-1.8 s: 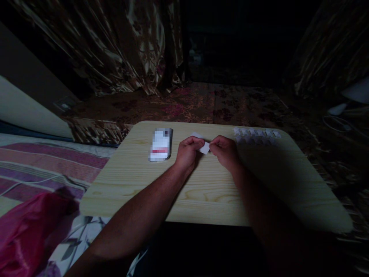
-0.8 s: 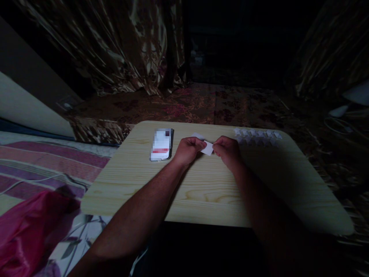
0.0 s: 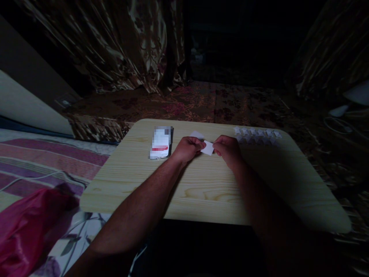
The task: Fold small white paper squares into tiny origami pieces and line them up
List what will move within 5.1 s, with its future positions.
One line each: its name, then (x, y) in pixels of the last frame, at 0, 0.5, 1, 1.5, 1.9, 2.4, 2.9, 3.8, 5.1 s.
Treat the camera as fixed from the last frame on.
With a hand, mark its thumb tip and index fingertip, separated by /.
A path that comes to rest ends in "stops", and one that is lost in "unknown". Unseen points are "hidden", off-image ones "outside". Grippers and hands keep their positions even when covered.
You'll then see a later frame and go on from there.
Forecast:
small white folded paper square: (208, 148) (209, 147) (209, 147) (209, 146) (208, 145) (205, 139) stops
left hand: (209, 144)/(201, 149) (207, 146)/(203, 150) (206, 147)/(203, 149) (205, 148)/(203, 148) (203, 147)/(202, 148) (207, 140)/(202, 141) (207, 140)/(203, 141) (209, 145)/(205, 138) (207, 144)/(205, 135)

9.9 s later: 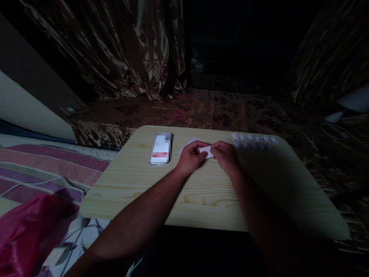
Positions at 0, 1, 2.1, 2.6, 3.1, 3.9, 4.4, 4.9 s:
left hand: (209, 154)/(208, 147) (205, 150)/(204, 144) (205, 149)/(202, 143) (201, 146)/(201, 141) (202, 147)/(202, 140) (206, 151)/(206, 144) (204, 149)/(205, 144) (202, 148)/(203, 143)
right hand: (212, 150)/(211, 150) (211, 152)/(210, 152) (210, 152)/(210, 152) (206, 153)/(206, 146) (206, 151)/(206, 146) (211, 145)/(215, 146) (205, 152)/(209, 144) (213, 148)/(212, 139)

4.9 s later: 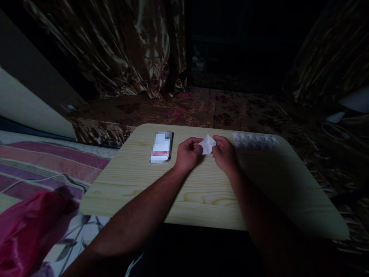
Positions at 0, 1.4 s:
right hand: (213, 147)/(212, 137) (215, 148)/(213, 146)

